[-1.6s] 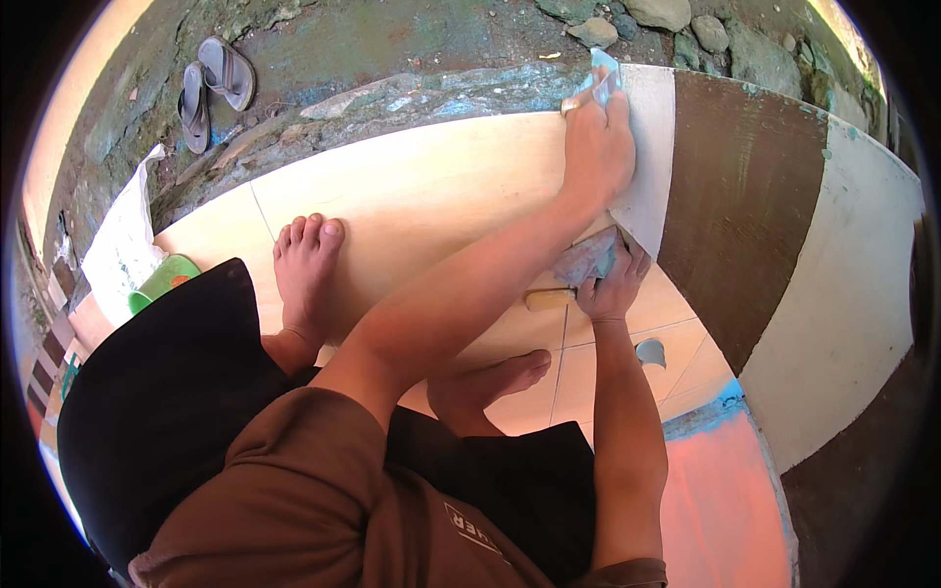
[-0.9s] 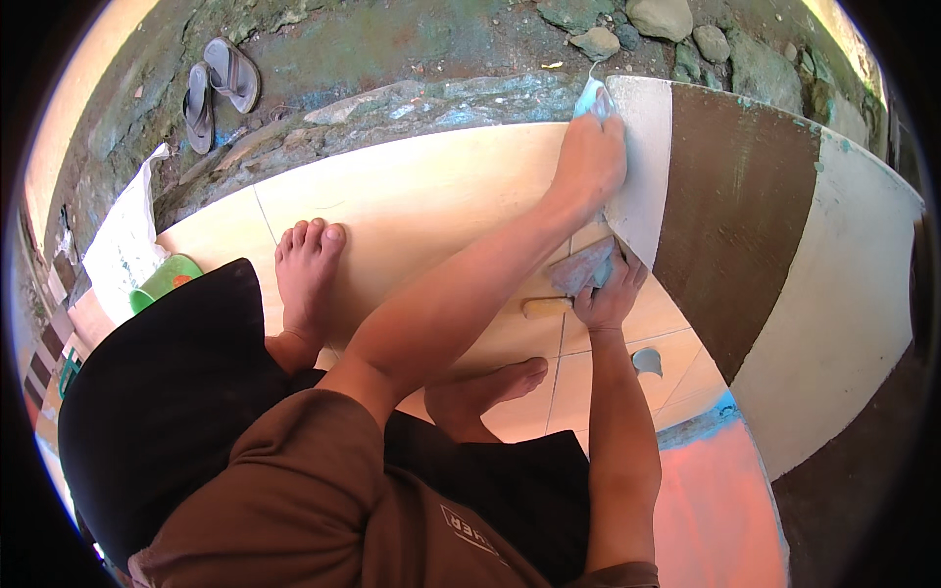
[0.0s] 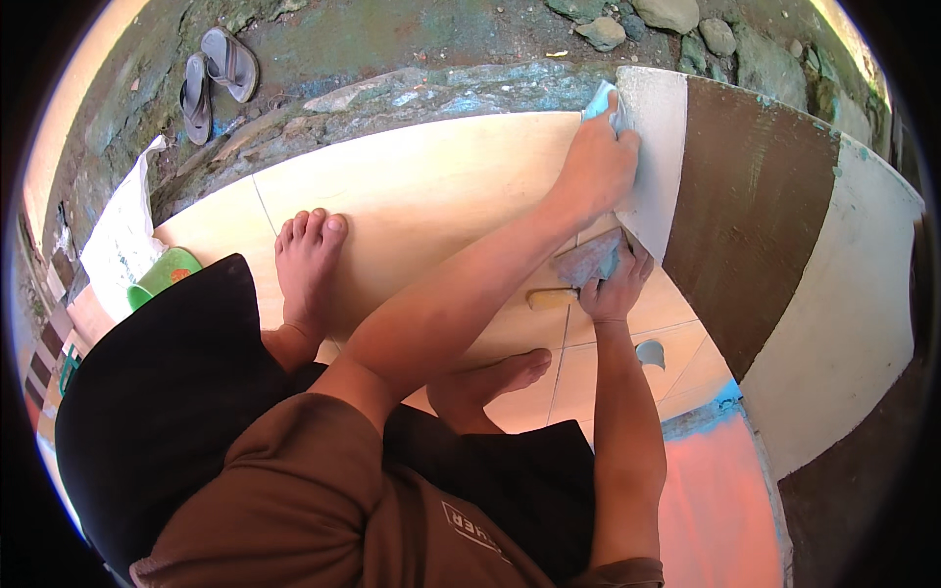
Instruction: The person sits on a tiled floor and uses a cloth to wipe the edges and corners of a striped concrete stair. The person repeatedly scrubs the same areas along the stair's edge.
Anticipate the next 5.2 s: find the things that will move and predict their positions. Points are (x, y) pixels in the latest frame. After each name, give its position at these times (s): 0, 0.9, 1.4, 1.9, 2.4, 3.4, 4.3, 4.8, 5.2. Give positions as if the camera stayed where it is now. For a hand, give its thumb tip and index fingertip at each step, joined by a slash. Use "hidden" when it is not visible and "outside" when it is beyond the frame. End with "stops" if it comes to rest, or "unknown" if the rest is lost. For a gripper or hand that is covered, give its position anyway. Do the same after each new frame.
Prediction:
blue-gray scrubbing cloth: (607, 106) (607, 133) (607, 122) (605, 151) (609, 150) (610, 167) (597, 118) (603, 133) (604, 115)
left hand: (627, 140)/(606, 104) (610, 138)/(600, 113) (612, 120)/(602, 115) (619, 152)/(604, 147) (626, 145)/(610, 133) (617, 147)/(606, 144) (603, 117)/(596, 124) (606, 123)/(601, 129) (608, 119)/(604, 120)

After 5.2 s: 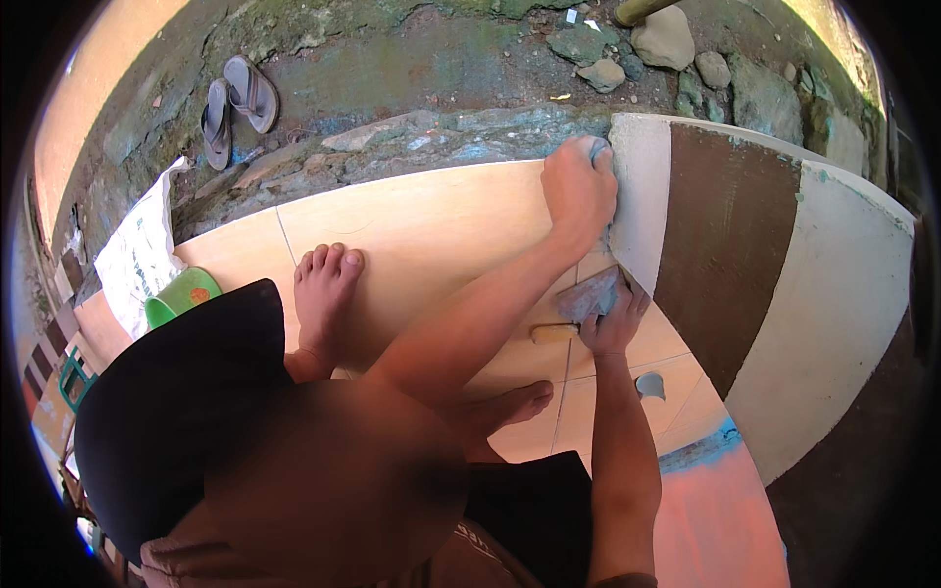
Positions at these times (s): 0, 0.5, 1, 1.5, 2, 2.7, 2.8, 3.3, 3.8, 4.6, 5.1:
blue-gray scrubbing cloth: (601, 154) (606, 177) (602, 147) (604, 164) (600, 169) (604, 214) (603, 212) (601, 159) (604, 211) (606, 206) (604, 160)
left hand: (605, 158)/(601, 159) (612, 164)/(606, 164) (612, 155)/(604, 153) (610, 157)/(604, 154) (610, 178)/(605, 183) (610, 198)/(604, 200) (611, 202)/(604, 203) (611, 160)/(605, 169) (608, 202)/(605, 202) (612, 203)/(606, 210) (612, 162)/(607, 169)

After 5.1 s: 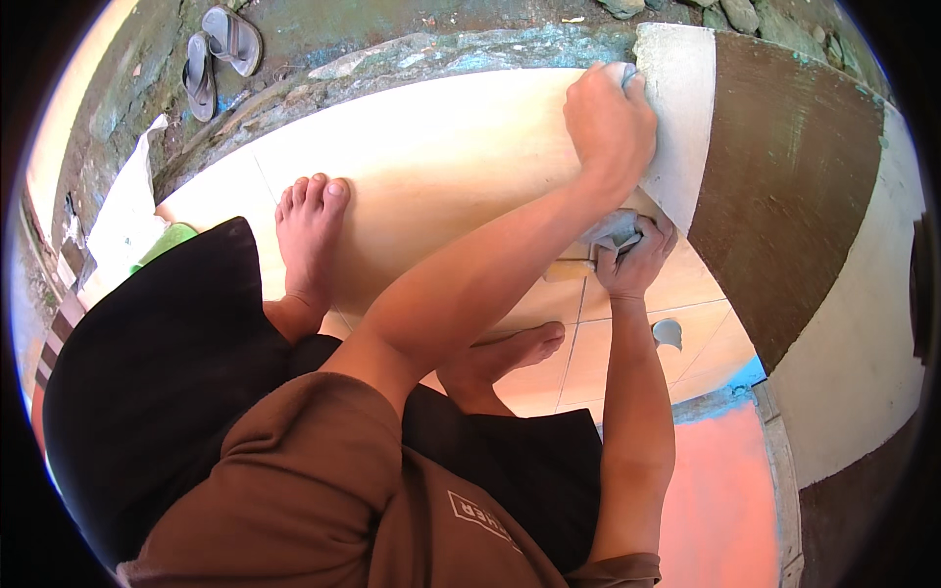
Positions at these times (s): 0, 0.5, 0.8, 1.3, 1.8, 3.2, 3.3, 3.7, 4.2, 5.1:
blue-gray scrubbing cloth: (625, 78) (630, 125) (629, 113) (611, 90) (652, 95) (631, 118) (628, 115) (625, 117) (620, 78) (652, 133)
left hand: (635, 80)/(629, 89) (640, 123)/(633, 133) (640, 112)/(630, 107) (605, 66)/(595, 67) (655, 115)/(641, 91) (644, 148)/(629, 87) (639, 136)/(620, 76) (637, 140)/(625, 82) (637, 116)/(624, 65) (650, 165)/(647, 107)

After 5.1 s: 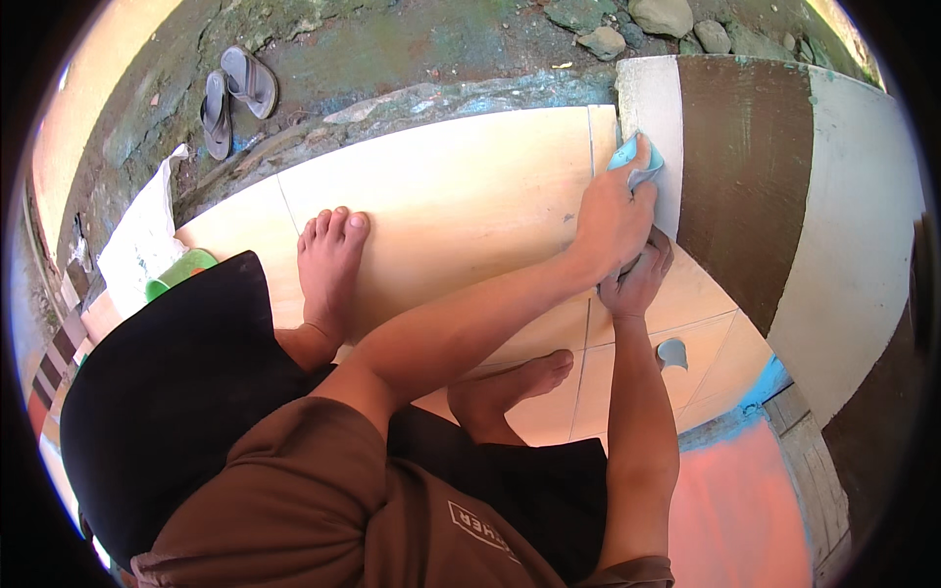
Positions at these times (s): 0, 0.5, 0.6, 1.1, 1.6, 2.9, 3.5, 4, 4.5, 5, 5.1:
blue-gray scrubbing cloth: (638, 159) (618, 204) (603, 190) (504, 186) (546, 98) (666, 120) (664, 107) (676, 172) (669, 113) (666, 112) (660, 83)
left hand: (638, 187)/(632, 136) (615, 224)/(622, 222) (601, 199)/(606, 207) (475, 176)/(490, 198) (329, 85)/(329, 80) (307, 160)/(298, 155) (308, 160)/(300, 152) (309, 153)/(299, 145) stops
right hand: (606, 257)/(635, 239) (614, 251)/(634, 233) (622, 254)/(638, 231) (518, 207)/(522, 158) (570, 110)/(555, 80) (676, 157)/(659, 125) (669, 151)/(655, 116) (677, 194)/(660, 160) (673, 153)/(659, 120) (673, 143)/(652, 113) (670, 131)/(655, 97)

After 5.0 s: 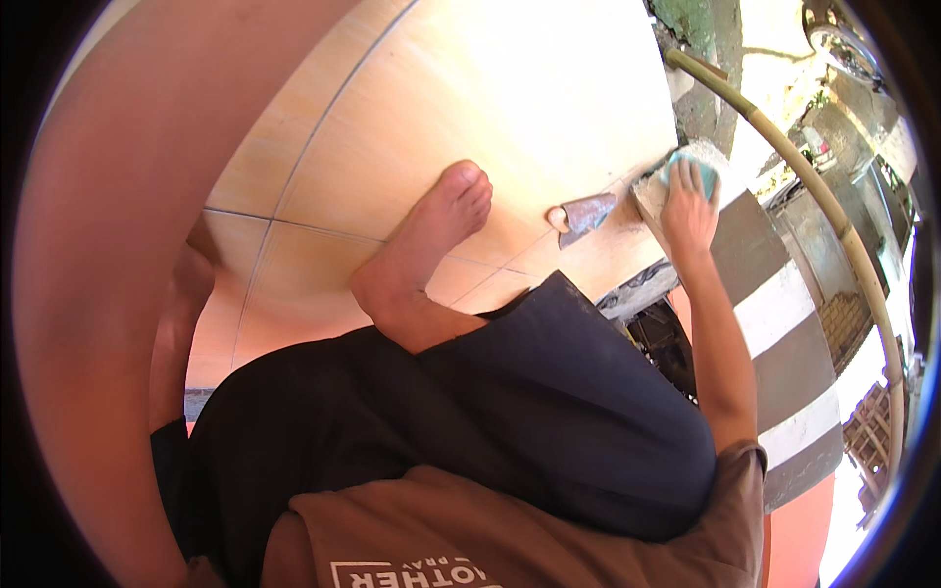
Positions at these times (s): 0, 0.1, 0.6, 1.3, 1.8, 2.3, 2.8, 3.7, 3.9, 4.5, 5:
blue-gray scrubbing cloth: (690, 176) (699, 163) (689, 174) (712, 145) (705, 165) (714, 155) (706, 137) (708, 138) (715, 172) (696, 181) (641, 250)
right hand: (678, 191)/(679, 166) (678, 183)/(683, 160) (681, 182)/(684, 157) (698, 165)/(700, 141) (697, 172)/(692, 148) (705, 173)/(699, 148) (706, 165)/(697, 145) (699, 154)/(694, 135) (708, 188)/(697, 164) (689, 197)/(684, 170) (633, 261)/(636, 243)

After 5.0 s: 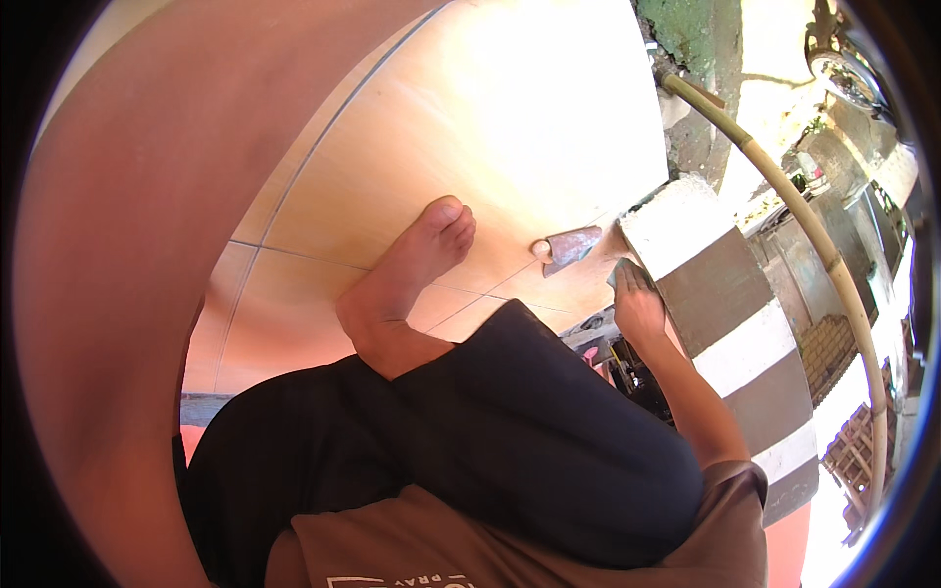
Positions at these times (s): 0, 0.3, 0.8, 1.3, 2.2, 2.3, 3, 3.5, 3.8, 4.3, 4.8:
blue-gray scrubbing cloth: (626, 276) (620, 250) (710, 237) (674, 201) (713, 308) (656, 285) (739, 310) (754, 373) (808, 474) (784, 497) (752, 346)
right hand: (618, 288)/(622, 270) (608, 273)/(616, 241) (683, 240)/(708, 226) (658, 202)/(677, 185) (686, 301)/(718, 291) (640, 290)/(672, 276) (725, 311)/(751, 303) (738, 380)/(767, 371) (802, 448)/(820, 454) (779, 466)/(795, 475) (731, 345)/(759, 340)

